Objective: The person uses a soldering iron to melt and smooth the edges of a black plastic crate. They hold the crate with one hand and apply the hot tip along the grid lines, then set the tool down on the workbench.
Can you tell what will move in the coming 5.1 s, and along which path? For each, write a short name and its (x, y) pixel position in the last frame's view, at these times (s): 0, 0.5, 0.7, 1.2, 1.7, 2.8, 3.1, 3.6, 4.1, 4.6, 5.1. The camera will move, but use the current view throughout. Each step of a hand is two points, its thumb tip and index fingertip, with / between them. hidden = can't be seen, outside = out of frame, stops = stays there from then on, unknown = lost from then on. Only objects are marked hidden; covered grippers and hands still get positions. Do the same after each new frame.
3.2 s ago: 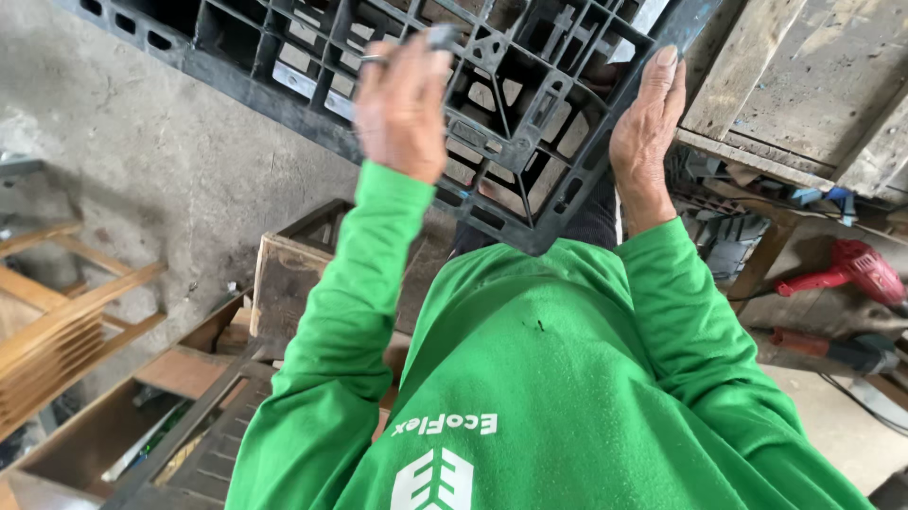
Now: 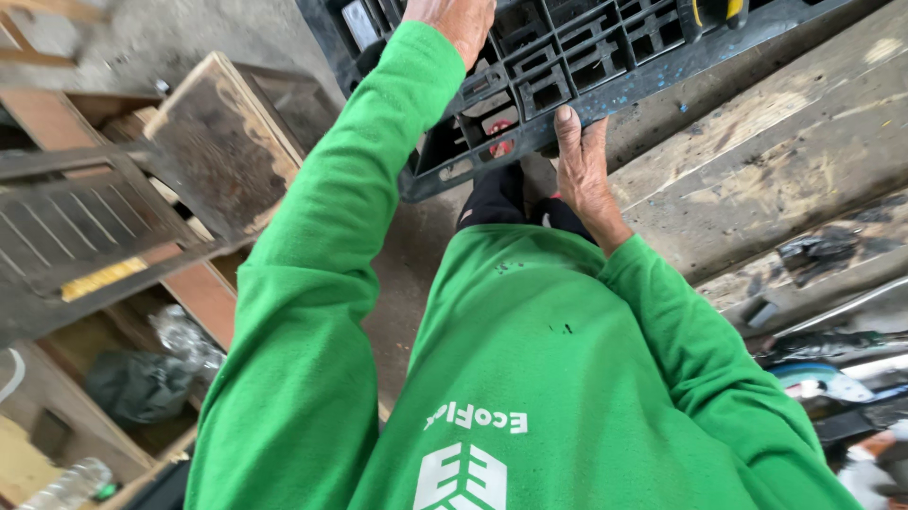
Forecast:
small dark plastic strip: hidden outside outside (716, 134) (724, 136) (677, 94) (576, 36) (574, 8) stops
green-handled soldering iron: hidden hidden hidden hidden hidden hidden (763, 331) (600, 185) (600, 155) (597, 160) (599, 153)
right hand: (566, 108)/(580, 78) (622, 97)/(631, 71) (639, 119)/(638, 110) (718, 180)/(729, 162) (801, 253)/(784, 249) (857, 380)/(838, 385) (721, 349)/(738, 329) (595, 228)/(587, 215) (602, 201)/(586, 187) (602, 203)/(589, 184) (605, 203)/(596, 176)

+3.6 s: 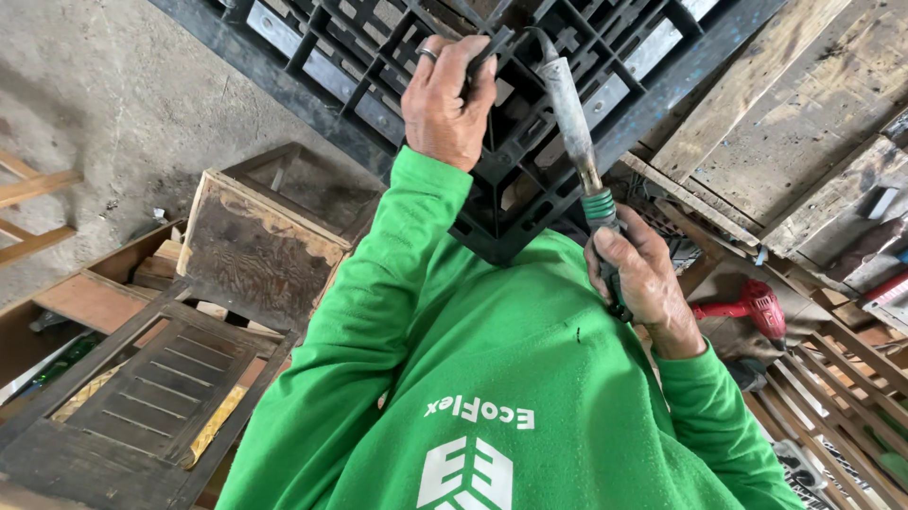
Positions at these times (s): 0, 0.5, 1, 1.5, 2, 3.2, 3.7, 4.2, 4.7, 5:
small dark plastic strip: (491, 47) (493, 33) (495, 36) (494, 37) (487, 42) (477, 52) (481, 63) (447, 46) (458, 32) (474, 32)
green-handled soldering iron: (592, 184) (579, 158) (578, 166) (577, 160) (591, 156) (599, 157) (599, 147) (676, 132) (686, 131) (703, 126)
left hand: (489, 60)/(479, 41) (492, 58)/(487, 23) (493, 52)/(484, 32) (492, 54)/(483, 33) (487, 61)/(476, 39) (486, 57)/(481, 48) (473, 84)/(463, 54) (470, 40)/(457, 30) (469, 38)/(463, 25) (469, 37)/(462, 22)
right hand: (603, 232)/(592, 213) (598, 206)/(580, 190) (599, 210)/(581, 188) (601, 209)/(584, 179) (623, 199)/(600, 171) (635, 193)/(608, 165) (636, 185)/(611, 165) (697, 190)/(682, 162) (708, 192)/(689, 160) (726, 185)/(703, 156)

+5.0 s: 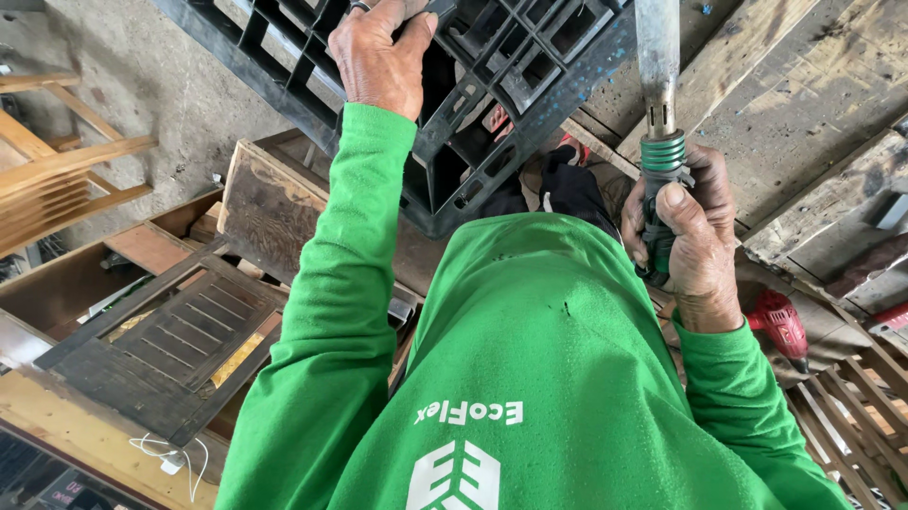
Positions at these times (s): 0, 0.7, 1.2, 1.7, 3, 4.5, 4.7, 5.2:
green-handled soldering iron: (660, 125) (664, 137) (663, 139) (654, 138) (617, 138) (635, 135) stops
left hand: (432, 14)/outside (440, 10)/outside (427, 17)/outside (430, 17)/outside (439, 7)/outside (445, 13)/(442, 3) stops
right hand: (671, 192)/(664, 158) (671, 207)/(664, 160) (665, 208)/(661, 160) (661, 206)/(656, 159) (628, 200)/(621, 156) (642, 200)/(637, 156) stops

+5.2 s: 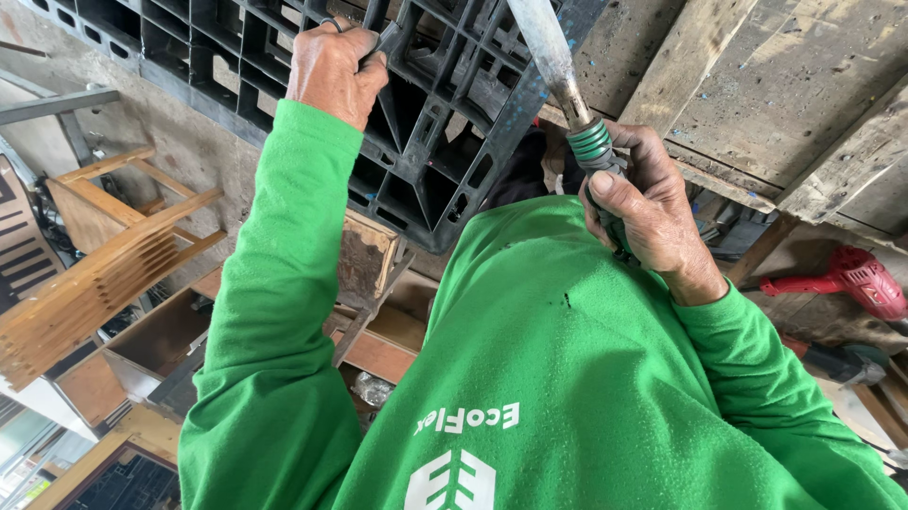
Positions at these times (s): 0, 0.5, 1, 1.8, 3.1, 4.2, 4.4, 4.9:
small dark plastic strip: (386, 38) (395, 37) (381, 32) (373, 25) (363, 30) (370, 19) (364, 24) (363, 32)
green-handled soldering iron: (579, 116) (565, 124) (529, 148) (513, 160) (504, 146) (508, 153) (505, 155) (514, 150)
left hand: (382, 55)/(378, 40) (391, 52)/(387, 43) (383, 49)/(381, 38) (381, 49)/(371, 38) (378, 52)/(355, 38) (386, 47)/(361, 31) (379, 50)/(355, 34) (377, 56)/(357, 42)
right hand: (599, 178)/(593, 137) (589, 187)/(581, 144) (553, 205)/(548, 165) (523, 222)/(537, 168) (543, 194)/(529, 163) (537, 210)/(531, 175) (528, 216)/(525, 169) (532, 212)/(540, 159)

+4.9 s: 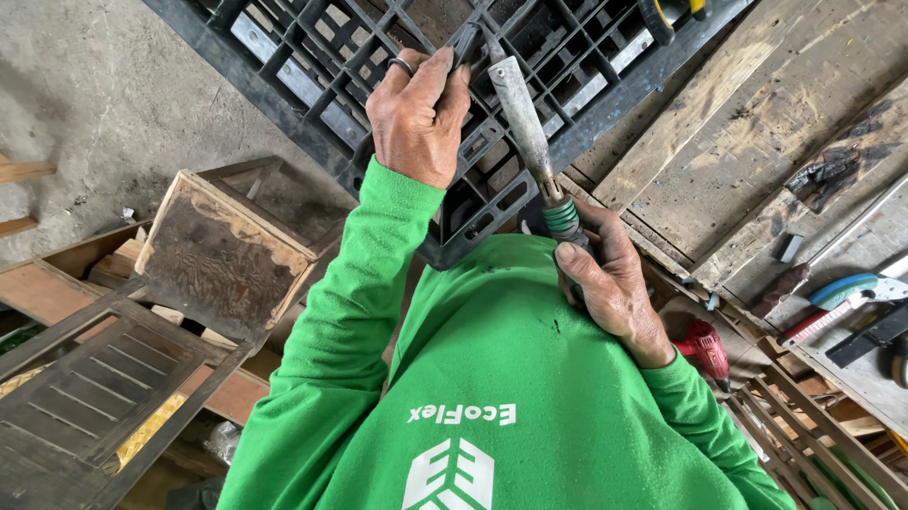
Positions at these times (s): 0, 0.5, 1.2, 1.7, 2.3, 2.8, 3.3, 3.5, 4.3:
green-handled soldering iron: (552, 193) (553, 193) (552, 193) (554, 194) (609, 164) (611, 169) (613, 170) (614, 170) (592, 173)
right hand: (564, 250)/(565, 206) (584, 242)/(565, 208) (581, 243)/(562, 208) (567, 250)/(569, 207) (621, 222)/(620, 182) (622, 226)/(620, 185) (626, 229)/(625, 186) (627, 229)/(624, 186) (607, 227)/(608, 184)

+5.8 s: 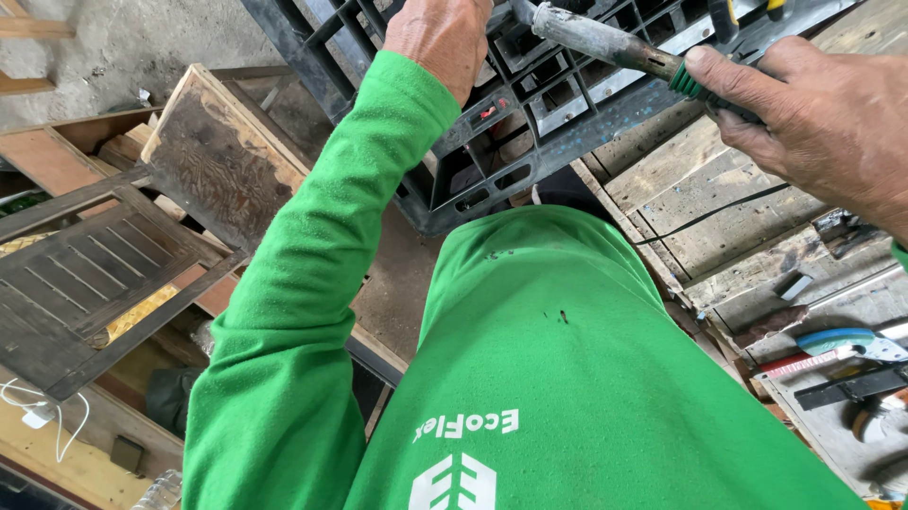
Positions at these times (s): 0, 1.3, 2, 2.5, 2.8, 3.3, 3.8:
small dark plastic strip: hidden hidden (497, 16) (475, 21) (461, 26) (458, 2) outside
green-handled soldering iron: (661, 65) (669, 49) (717, 20) (722, 85) (674, 111) (616, 178) (603, 174)
left hand: (477, 31)/(478, 9) (471, 39)/(470, 22) (455, 25)/(453, 14) (456, 35)/(453, 31) (448, 35)/(449, 25) (461, 17)/outside (472, 11)/outside
right hand: (723, 123)/(696, 62) (747, 98)/(703, 38) (758, 86)/(745, 35) (738, 152)/(767, 84) (680, 179)/(712, 109) (613, 244)/(639, 191) (599, 241)/(622, 188)

